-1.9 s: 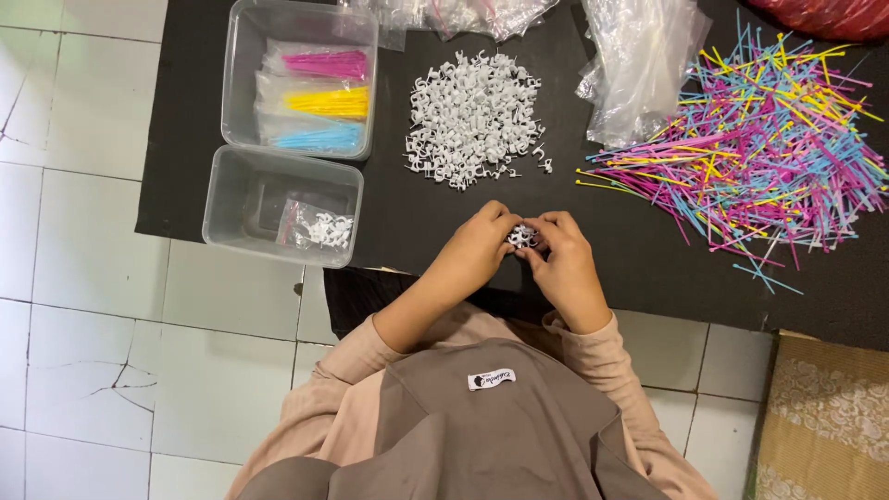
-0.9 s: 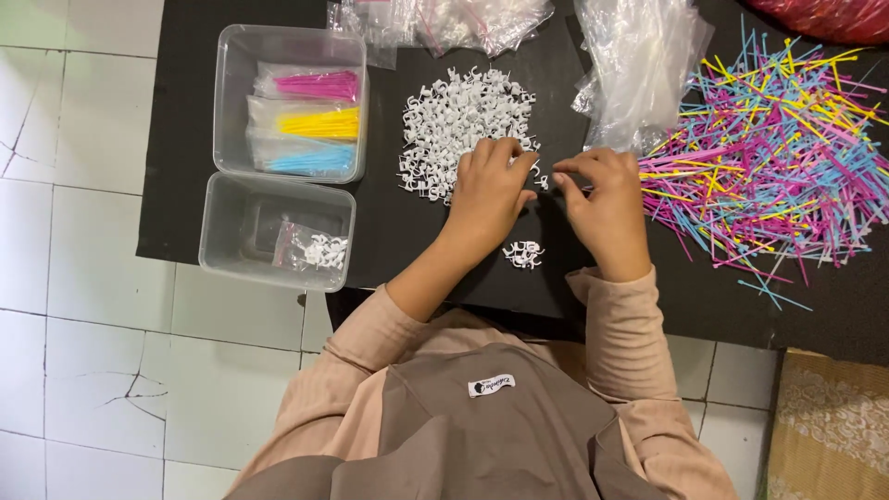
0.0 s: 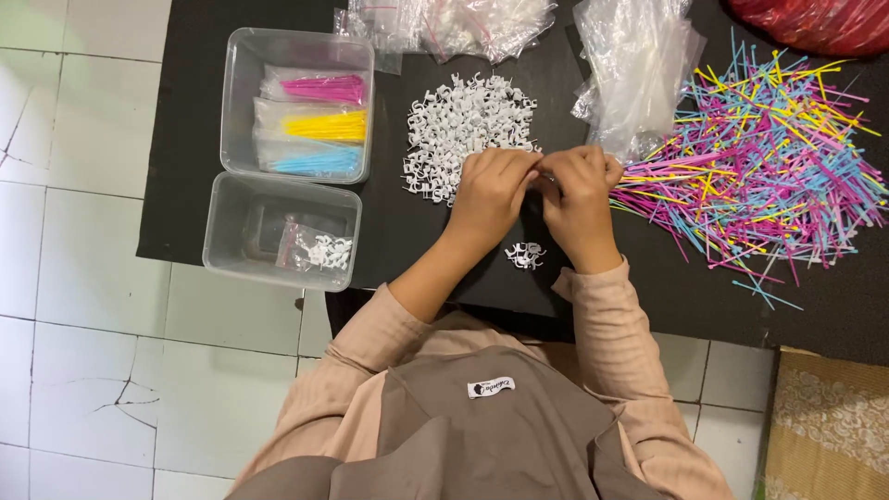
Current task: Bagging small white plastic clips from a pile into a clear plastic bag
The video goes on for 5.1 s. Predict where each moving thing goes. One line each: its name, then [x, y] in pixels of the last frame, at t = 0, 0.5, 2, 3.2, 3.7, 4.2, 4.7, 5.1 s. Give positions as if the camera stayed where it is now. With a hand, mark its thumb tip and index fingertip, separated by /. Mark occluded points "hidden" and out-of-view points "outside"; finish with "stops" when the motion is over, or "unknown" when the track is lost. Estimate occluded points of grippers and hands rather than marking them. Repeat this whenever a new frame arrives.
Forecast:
white plastic clip: [538, 172] [493, 250] hidden hidden [468, 258] hidden hidden hidden
white plastic clip: hidden hidden hidden [459, 206] [457, 210] [475, 257] stops
left hand: [537, 173]/[540, 158] [489, 256]/[491, 250] [448, 206]/[447, 204] [444, 208]/[445, 203] [443, 207]/[444, 204] [466, 264]/[468, 260] [467, 268]/[463, 251] [474, 220]/[474, 203]
right hand: [535, 178]/[536, 174] [495, 250]/[496, 248] [468, 208]/[467, 197] [462, 213]/[467, 211] [459, 211]/[468, 196] [477, 259]/[474, 261] [489, 253]/[486, 250] [512, 214]/[508, 207]

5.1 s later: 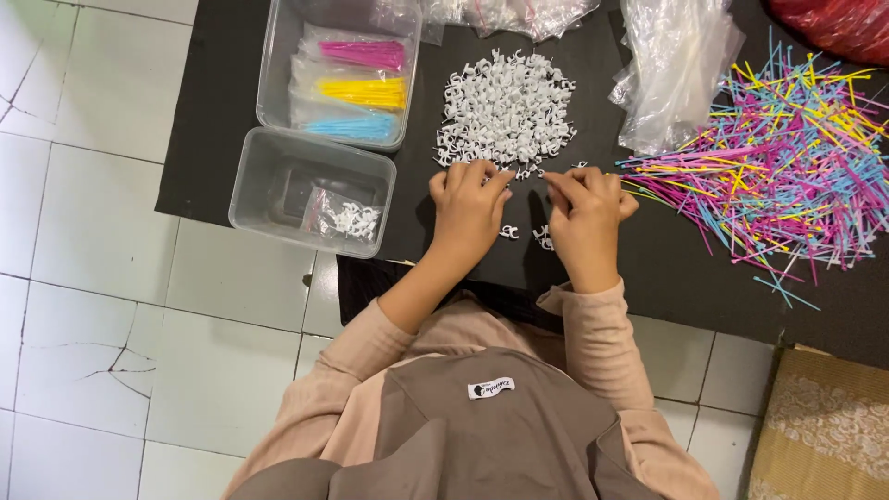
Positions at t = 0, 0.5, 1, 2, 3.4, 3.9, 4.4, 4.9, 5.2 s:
white plastic clip: hidden hidden hidden hidden hidden hidden [488, 205] [505, 281] [515, 276]
left hand: [508, 195]/[510, 178] [512, 178]/[515, 159] [510, 176]/[514, 157] [499, 242]/[499, 222] [456, 180]/[456, 171] [463, 181]/[461, 170] [491, 215]/[485, 200] [505, 281]/[501, 279] [519, 290]/[513, 266]
right hand: [548, 191]/[545, 183] [521, 167]/[525, 160] [533, 165]/[538, 164] [513, 226]/[514, 226] [474, 185]/[463, 173] [473, 171]/[473, 171] [492, 210]/[492, 202] [505, 284]/[504, 276] [518, 273]/[518, 270]

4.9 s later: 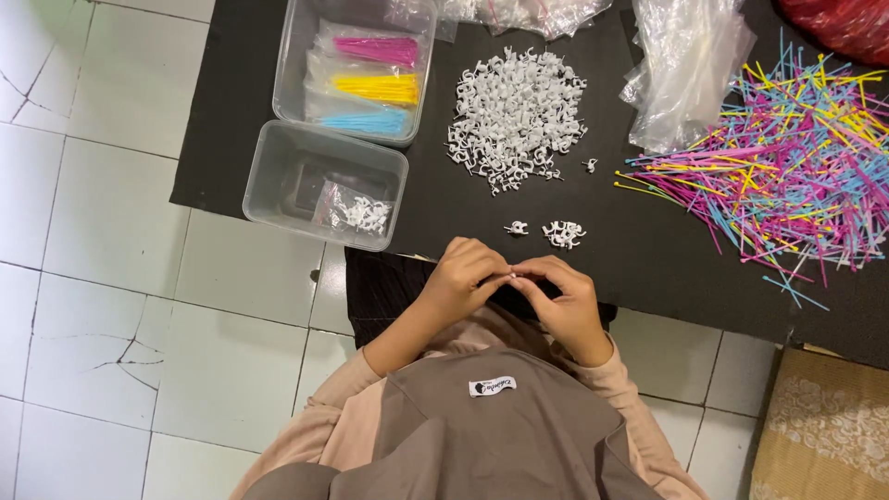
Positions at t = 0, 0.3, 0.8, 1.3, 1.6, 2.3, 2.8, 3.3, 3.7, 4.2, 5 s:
small bunch of white clips: [563, 233] [563, 233] [563, 233] [563, 233] [563, 233] [563, 233] [563, 233] [563, 233] [563, 233] [563, 233] [536, 233]
white plastic clip: [513, 275] [522, 271] [565, 242] [522, 223] [520, 222] hidden hidden hidden hidden hidden hidden
left hand: [512, 275]/[509, 273] [526, 284]/[520, 261] [517, 232]/[515, 216] [513, 238]/[514, 217] [509, 241]/[510, 215] [477, 178]/[474, 165] [474, 176]/[474, 167] [475, 182]/[474, 171] [487, 194]/[491, 186] [510, 248]/[512, 211] [522, 251]/[527, 216]
right hand: [512, 278]/[511, 269] [525, 267]/[525, 264] [570, 238]/[567, 239] [531, 217]/[538, 223] [542, 215]/[545, 217] [512, 191]/[506, 180] [485, 176]/[482, 175] [484, 180]/[485, 177] [518, 189]/[510, 184] [556, 230]/[543, 216] [541, 255]/[547, 217]

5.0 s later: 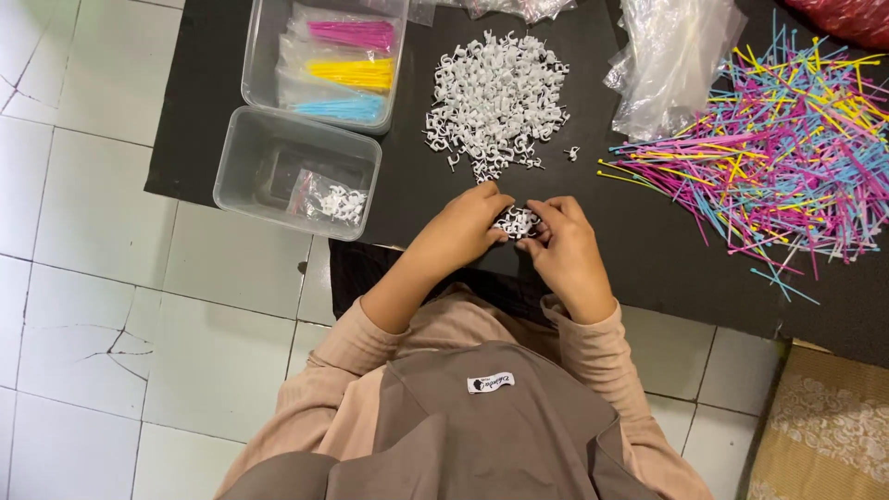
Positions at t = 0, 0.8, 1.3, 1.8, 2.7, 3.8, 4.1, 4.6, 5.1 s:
small clear zip bag: hidden hidden hidden hidden outside [466, 279] [487, 271] [498, 284] [517, 280]
left hand: [503, 241]/[509, 205] [524, 115]/[514, 98] [505, 22]/outside [505, 21]/outside outside [493, 272]/[478, 252] [504, 284]/[515, 242] [504, 288]/[523, 260] [502, 289]/[519, 271]
right hand: [523, 245]/[530, 206] [553, 129]/[560, 102] [534, 32]/[533, 13] [511, 35]/outside [504, 32]/[511, 0] [488, 271]/[488, 269] [498, 271]/[504, 278] [506, 300]/[505, 294] [536, 279]/[535, 275]

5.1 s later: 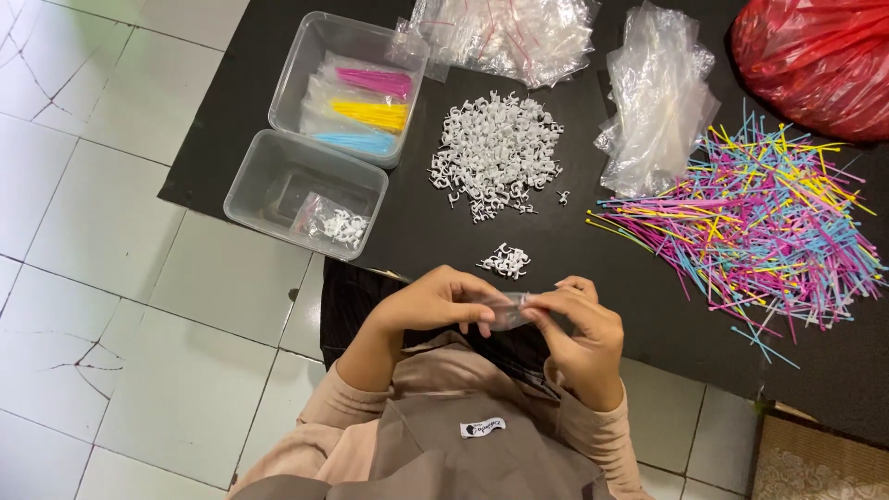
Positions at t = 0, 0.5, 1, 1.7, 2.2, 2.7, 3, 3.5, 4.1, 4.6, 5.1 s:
small clear zip bag: [508, 310] [495, 293] [498, 287] [494, 291] [470, 266] [466, 261] [468, 260] [469, 267] [505, 286] [520, 287] [482, 272]
white plastic clip: hidden hidden hidden hidden hidden hidden hidden [532, 253] [573, 281] [529, 291] hidden
left hand: [493, 319]/[510, 304] [486, 298]/[494, 270] [496, 294]/[502, 268] [506, 306]/[503, 279] [482, 288]/[472, 252] [478, 277]/[469, 244] [480, 274]/[473, 241] [483, 281]/[476, 249] [516, 308]/[511, 270] [533, 314]/[531, 268] [495, 292]/[486, 252]
right hand: [526, 308]/[525, 304] [521, 322]/[534, 277] [509, 341]/[528, 260] [479, 328]/[499, 269] [544, 272]/[546, 254] [513, 268]/[518, 244] [513, 261]/[519, 252] [531, 257]/[534, 254] [583, 283]/[575, 293] [535, 298]/[536, 292] [540, 278]/[552, 264]

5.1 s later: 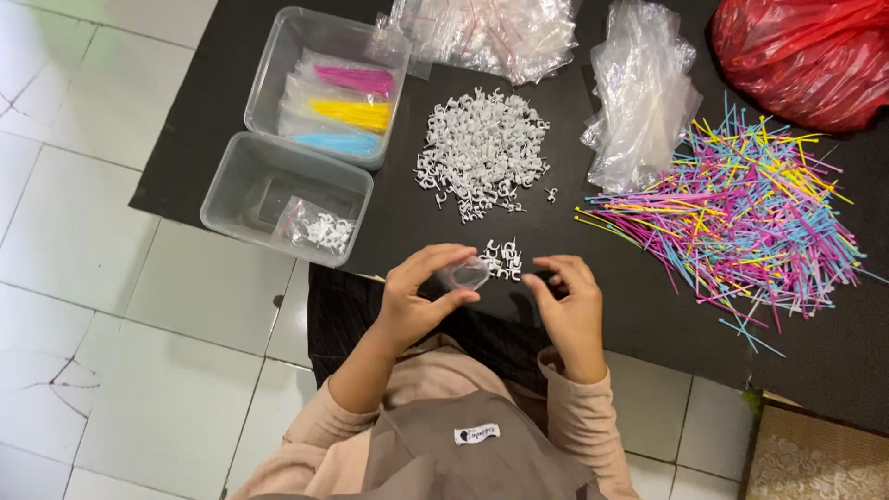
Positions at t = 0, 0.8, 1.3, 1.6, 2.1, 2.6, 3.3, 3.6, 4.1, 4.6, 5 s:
small clear zip bag: [465, 274] [468, 278] [481, 270] [480, 270] [463, 257] [484, 263] [495, 264] [525, 285] [518, 290] [460, 259] [477, 264]
white plastic clip: hidden hidden hidden hidden hidden hidden [547, 263] [568, 298] hidden hidden hidden
left hand: [480, 293]/[469, 253] [481, 299]/[473, 260] [495, 293]/[488, 245] [496, 295]/[486, 245] [481, 279]/[466, 237] [501, 283]/[488, 242] [512, 285]/[501, 243] [539, 310]/[532, 263] [533, 314]/[524, 269] [476, 278]/[460, 238] [494, 285]/[479, 244]
right hand: [524, 276]/[536, 262] [529, 260]/[529, 261] [525, 273]/[520, 276] [512, 272]/[513, 266] [509, 261]/[516, 243] [510, 255]/[513, 251] [545, 265]/[550, 264] [564, 300]/[567, 301] [536, 298]/[543, 284] [520, 258]/[533, 247] [526, 264]/[538, 259]

